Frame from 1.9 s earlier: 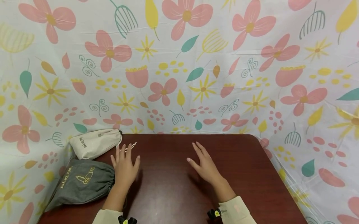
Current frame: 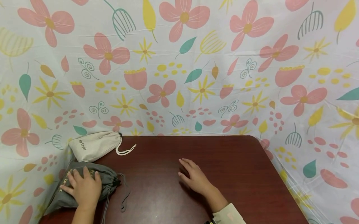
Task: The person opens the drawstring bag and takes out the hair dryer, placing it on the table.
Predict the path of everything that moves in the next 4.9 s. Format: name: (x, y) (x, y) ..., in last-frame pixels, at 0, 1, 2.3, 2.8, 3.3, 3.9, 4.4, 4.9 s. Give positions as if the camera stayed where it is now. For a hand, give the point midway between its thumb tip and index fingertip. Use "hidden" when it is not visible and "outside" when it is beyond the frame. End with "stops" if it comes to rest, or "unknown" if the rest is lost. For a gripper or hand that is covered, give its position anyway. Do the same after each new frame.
dark gray drawstring bag: (84, 184) (84, 185) (93, 185) (99, 185) (106, 185) (114, 183) (121, 183) (123, 183)
left hand: (97, 170) (89, 175) (96, 177) (101, 179) (109, 179) (118, 178) (125, 178) (128, 177)

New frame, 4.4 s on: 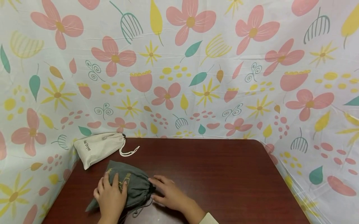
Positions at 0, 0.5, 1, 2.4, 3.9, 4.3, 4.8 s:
dark gray drawstring bag: (124, 184) (127, 184) (127, 184) (130, 185) (141, 178) (142, 176) (145, 175)
left hand: (128, 179) (131, 178) (128, 180) (118, 189) (129, 177) (130, 177) (133, 175)
right hand: (156, 187) (153, 189) (151, 191) (155, 193) (162, 192) (164, 191) (166, 190)

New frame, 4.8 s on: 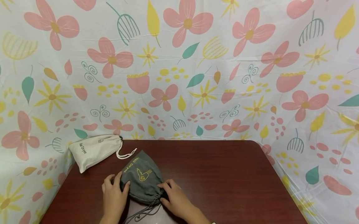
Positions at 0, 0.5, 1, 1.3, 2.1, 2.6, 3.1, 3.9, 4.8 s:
dark gray drawstring bag: (143, 177) (146, 177) (149, 175) (152, 173) (159, 168) (165, 167) (168, 165) (170, 163) (170, 163)
left hand: (131, 178) (133, 175) (141, 177) (144, 176) (157, 175) (163, 173) (167, 170) (167, 171) (171, 184)
right hand: (164, 193) (166, 192) (169, 191) (169, 190) (173, 187) (173, 187) (174, 186) (176, 181) (180, 188)

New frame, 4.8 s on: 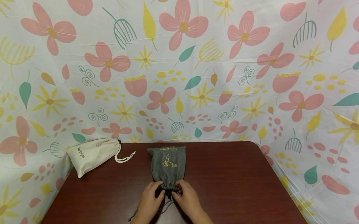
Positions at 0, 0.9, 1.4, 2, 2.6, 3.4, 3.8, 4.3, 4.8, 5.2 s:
dark gray drawstring bag: (169, 165) (169, 160) stops
left hand: (170, 186) (171, 179) (171, 177) (171, 176) (170, 176) (167, 175) (166, 175) (164, 175) (162, 175) (161, 174)
right hand: (179, 190) (179, 182) (180, 179) (180, 178) (181, 177) (183, 177) (185, 176) (186, 175) stops

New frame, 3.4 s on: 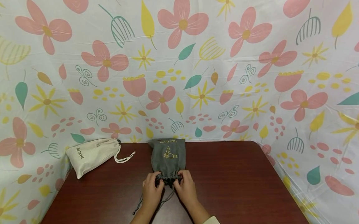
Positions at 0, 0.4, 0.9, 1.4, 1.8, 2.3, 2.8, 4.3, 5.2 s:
left hand: (167, 176) (166, 176) (164, 176) (162, 175) (161, 175) (161, 175) (161, 175) (157, 176) (166, 176)
right hand: (183, 177) (185, 177) (187, 176) (188, 176) (189, 175) (190, 173) (188, 174) (194, 174) (184, 180)

